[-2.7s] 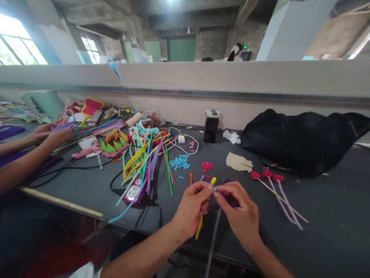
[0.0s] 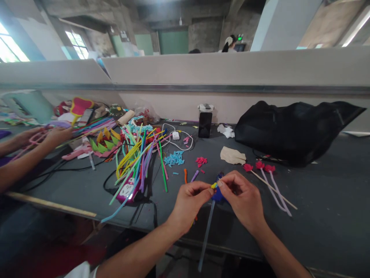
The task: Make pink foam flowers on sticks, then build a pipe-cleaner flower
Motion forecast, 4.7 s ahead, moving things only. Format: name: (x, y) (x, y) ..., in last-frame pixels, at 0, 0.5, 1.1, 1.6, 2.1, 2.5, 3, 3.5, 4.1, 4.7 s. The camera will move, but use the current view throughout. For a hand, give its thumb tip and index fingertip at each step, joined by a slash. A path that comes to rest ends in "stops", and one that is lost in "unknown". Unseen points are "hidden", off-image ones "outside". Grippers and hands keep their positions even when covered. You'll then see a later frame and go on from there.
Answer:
blue hot glue gun: (218, 194) (218, 194) (219, 191) (256, 170) (247, 182) (246, 186) (244, 187) (244, 187) (244, 187) (251, 182)
yellow pipe-cleaner stem: (203, 199) (196, 205) (191, 200) (189, 199) (191, 201) (191, 200) stops
small light-blue petal piece: (217, 184) (210, 175) (202, 168) (200, 166) (203, 170) stops
left hand: (217, 190)/(217, 193) (209, 183)/(210, 188) (201, 176)/(205, 181) (199, 174)/(203, 179) (202, 177)/(205, 183) stops
right hand: (220, 182)/(220, 188) (232, 181)/(230, 182) (232, 203)/(226, 194) (251, 188)/(245, 181) (244, 195)/(236, 190) (241, 198)/(234, 196) (240, 199)/(234, 198) (240, 199)/(235, 197) (240, 198)/(236, 198) (242, 195)/(238, 191)

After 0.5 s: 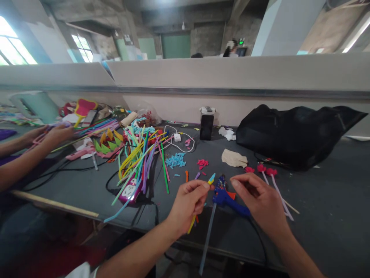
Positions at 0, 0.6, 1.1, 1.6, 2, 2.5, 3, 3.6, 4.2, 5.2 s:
blue hot glue gun: (222, 195) (221, 193) (258, 173) (249, 185) (248, 189) (247, 190) (246, 189) (246, 190) (254, 185) (246, 194)
yellow pipe-cleaner stem: (198, 206) (193, 202) stops
small light-blue petal piece: (213, 177) (205, 170) (202, 168) (206, 172) stops
left hand: (212, 185)/(213, 190) (204, 178)/(207, 183) (202, 176)/(205, 181) (204, 179)/(207, 185) stops
right hand: (234, 183)/(232, 184) (234, 206)/(228, 197) (253, 191)/(247, 184) (246, 197)/(238, 192) (244, 200)/(236, 199) (242, 202)/(236, 201) (242, 202)/(237, 200) (242, 201)/(238, 201) (244, 197)/(241, 194) (240, 206)/(237, 202)

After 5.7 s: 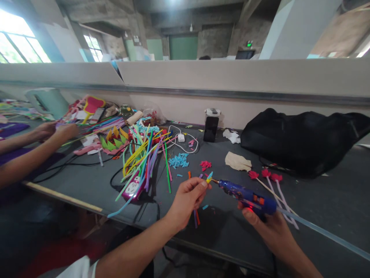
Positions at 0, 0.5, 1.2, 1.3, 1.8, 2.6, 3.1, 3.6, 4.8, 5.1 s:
blue hot glue gun: (249, 198) (254, 201) (227, 196) (225, 199) (224, 202) stops
yellow pipe-cleaner stem: (196, 202) (195, 201) (177, 191) (175, 190) (178, 187) (186, 197) (195, 205) (197, 208) stops
small light-blue petal piece: (210, 175) (210, 174) (185, 160) (183, 159) (187, 160) (195, 162) (209, 173) (214, 180) (216, 183) (216, 183)
small light-blue petal piece: hidden hidden hidden hidden hidden (203, 171) (218, 184) stops
left hand: (209, 182)/(211, 189) (207, 181)/(209, 189) (184, 168)/(188, 174) (182, 168)/(186, 173) (183, 164)/(186, 168) (194, 172)/(198, 177) (208, 182)/(210, 188) (212, 186)/(213, 194) (214, 189)/(215, 196) (214, 190)/(215, 197)
right hand: (243, 209)/(241, 204) (246, 211)/(243, 203) (233, 206)/(234, 197) (235, 206)/(234, 195) (186, 163)/(186, 160) (205, 173)/(201, 171) (221, 184)/(219, 180) (220, 184)/(220, 181) (220, 184)/(219, 185) (220, 184)/(218, 185)

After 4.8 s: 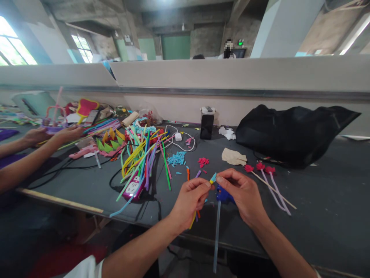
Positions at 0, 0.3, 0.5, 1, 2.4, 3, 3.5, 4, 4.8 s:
blue hot glue gun: (223, 195) (223, 195) (223, 195) (223, 195) (259, 178) (253, 194) (250, 197) stops
yellow pipe-cleaner stem: (198, 204) (198, 204) (198, 203) (198, 203) (190, 194) (194, 196) stops
small light-blue petal piece: (214, 177) (214, 177) (213, 177) (213, 176) (202, 164) (209, 170) (211, 172) stops
small light-blue petal piece: (215, 178) (215, 179) (215, 179) (214, 178) (203, 164) (210, 171) (212, 172) stops
left hand: (212, 183)/(214, 189) (212, 184)/(213, 190) (212, 183)/(214, 190) (212, 182)/(213, 189) (201, 172)/(202, 178) (206, 176)/(208, 183) (208, 177)/(209, 185) stops
right hand: (218, 178)/(216, 179) (217, 178)/(216, 179) (218, 178)/(216, 180) (219, 177)/(217, 177) (252, 194)/(249, 192) (242, 202)/(239, 198) (237, 206)/(237, 205) (237, 207)/(239, 207) (238, 207)/(240, 206)

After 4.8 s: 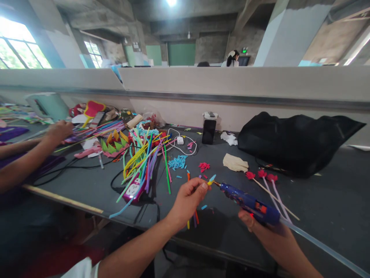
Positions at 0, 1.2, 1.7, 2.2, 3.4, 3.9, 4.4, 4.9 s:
blue hot glue gun: (251, 205) (231, 201) (227, 206) stops
yellow pipe-cleaner stem: (194, 202) (182, 195) (179, 191) (182, 195) (197, 206) stops
small light-blue petal piece: (212, 178) (193, 163) (185, 159) (190, 163) (216, 184) (218, 186) stops
small light-blue petal piece: (213, 178) (194, 164) (187, 159) (192, 162) (218, 184) (220, 186) stops
left hand: (210, 184)/(210, 191) (192, 171)/(193, 178) (185, 168)/(188, 174) (189, 171)/(191, 177) (214, 189)/(212, 197) (216, 191)/(214, 199) stops
right hand: (238, 214)/(240, 213) (236, 208)/(236, 202) (203, 169)/(202, 172) unknown

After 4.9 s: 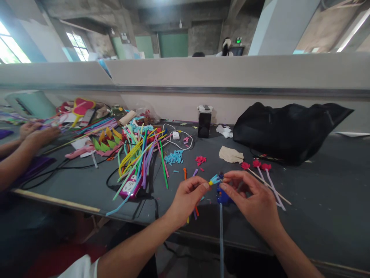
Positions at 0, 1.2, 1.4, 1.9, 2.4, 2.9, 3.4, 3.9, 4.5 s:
yellow pipe-cleaner stem: (195, 200) (197, 200) (196, 200) (197, 200) (195, 199) (201, 201) (201, 199) (192, 204) (193, 211)
small light-blue petal piece: (213, 178) (216, 181) (216, 181) (216, 180) (213, 178) (216, 180) (218, 181) (205, 167) (212, 176)
small light-blue petal piece: (216, 178) (218, 182) (217, 182) (218, 181) (216, 180) (218, 181) (220, 183) (206, 169) (215, 177)
small light-blue petal piece: (217, 181) (218, 184) (218, 184) (218, 184) (217, 181) (219, 184) (221, 186) (208, 169) (217, 178)
left hand: (211, 184)/(209, 191) (212, 186)/(211, 195) (212, 187)/(211, 195) (212, 186)/(211, 195) (211, 184)/(209, 191) (216, 197)/(216, 203) (213, 187)/(214, 195) (204, 177)/(205, 185) (209, 184)/(209, 194)
right hand: (222, 184)/(224, 178) (222, 185)/(222, 191) (222, 184)/(222, 191) (222, 184)/(222, 190) (226, 184)/(223, 183) (220, 192)/(217, 191) (263, 165)/(259, 164) (261, 167)/(254, 174) (217, 187)/(215, 188)

